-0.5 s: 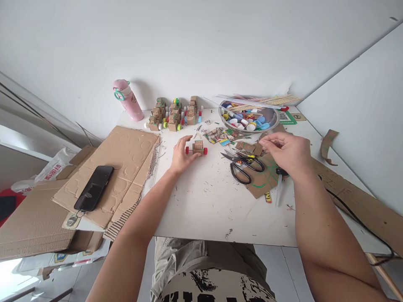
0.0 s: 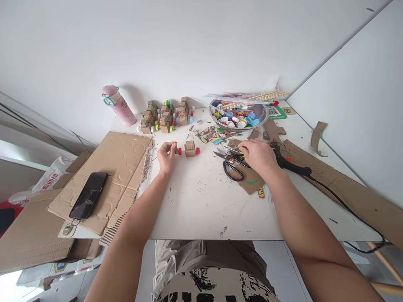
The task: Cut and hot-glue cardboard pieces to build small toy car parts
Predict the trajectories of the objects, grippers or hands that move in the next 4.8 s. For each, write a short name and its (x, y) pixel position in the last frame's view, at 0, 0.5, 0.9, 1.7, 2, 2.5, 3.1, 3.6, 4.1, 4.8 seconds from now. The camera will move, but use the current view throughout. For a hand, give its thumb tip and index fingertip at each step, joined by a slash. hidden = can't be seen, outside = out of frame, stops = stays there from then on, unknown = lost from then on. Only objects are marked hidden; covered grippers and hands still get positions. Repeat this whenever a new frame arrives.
black marker pen: hidden hidden hidden (240, 145) (244, 136) (210, 166) (205, 163) stops
left hand: (177, 140)/(173, 145) (173, 136)/(171, 153) (188, 149)/(184, 141) (188, 157)/(194, 143) stops
right hand: (240, 147)/(235, 153) (233, 153)/(237, 160) (230, 155)/(238, 160) (232, 140)/(236, 138) (231, 125)/(223, 127) (193, 148)/(192, 160) (189, 152)/(194, 152) stops

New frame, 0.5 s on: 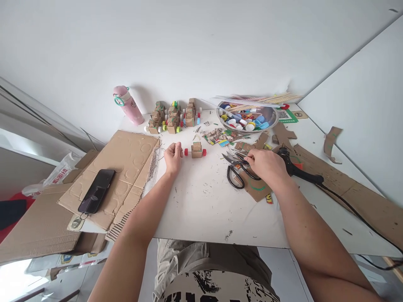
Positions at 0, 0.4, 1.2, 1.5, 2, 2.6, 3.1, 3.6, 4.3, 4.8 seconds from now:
black marker pen: hidden hidden (248, 148) (253, 139) (217, 168) (211, 165) stops
left hand: (180, 137)/(177, 153) (194, 150)/(190, 142) (193, 158)/(200, 144) stops
right hand: (240, 156)/(243, 163) (236, 158)/(245, 163) (240, 143)/(244, 141) (240, 128)/(231, 130) (201, 149)/(198, 161) (195, 153)/(200, 153) (194, 152)/(198, 153) (194, 151)/(198, 153) (194, 151)/(198, 153) (198, 153)/(202, 154)

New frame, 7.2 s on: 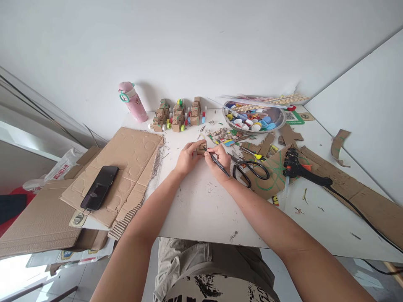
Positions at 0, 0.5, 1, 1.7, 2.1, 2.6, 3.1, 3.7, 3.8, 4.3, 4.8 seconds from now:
cardboard toy car with red wheels: (201, 148) (200, 149) (200, 149) (201, 149) (201, 149) (201, 149) (181, 141) (171, 137) stops
black marker pen: (219, 164) (217, 163) (216, 163) (218, 164) (220, 164) (227, 162) (213, 163) (187, 134) (185, 135) (206, 142) (191, 140)
left hand: (198, 155)/(204, 141) (196, 155)/(204, 141) (196, 155)/(203, 141) (198, 156)/(205, 141) (197, 156)/(204, 141) (198, 157)/(199, 144) (183, 144)/(177, 138) (172, 138)/(164, 136) stops
right hand: (202, 151)/(205, 152) (201, 152)/(204, 153) (199, 153)/(203, 154) (203, 153)/(207, 154) (204, 153)/(208, 154) (213, 143)/(213, 148) (201, 151)/(200, 153) (187, 130)/(182, 129) (188, 128)/(181, 128) (204, 135)/(196, 137) (191, 133)/(184, 134)

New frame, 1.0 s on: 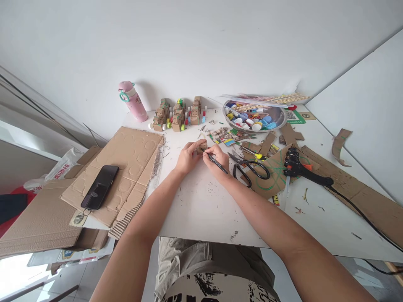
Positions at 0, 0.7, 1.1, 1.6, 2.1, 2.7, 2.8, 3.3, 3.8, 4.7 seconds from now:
cardboard toy car with red wheels: (201, 148) (201, 149) (202, 149) (202, 148) (182, 140) (171, 137) stops
black marker pen: (217, 163) (219, 163) (220, 164) (227, 161) (214, 162) (187, 134) (185, 134) (207, 142) (191, 139) (201, 138)
left hand: (197, 155)/(204, 141) (198, 155)/(205, 141) (197, 156)/(204, 141) (199, 156)/(199, 143) (184, 143)/(177, 138) (173, 137)/(165, 135) (173, 137)/(165, 135) (175, 138)/(166, 135) stops
right hand: (200, 153)/(203, 154) (203, 152)/(207, 154) (204, 153)/(208, 154) (213, 142)/(213, 147) (202, 150)/(200, 152) (188, 130)/(182, 128) (188, 128)/(181, 128) (205, 134)/(197, 137) (191, 132)/(184, 133) (203, 132)/(194, 134)

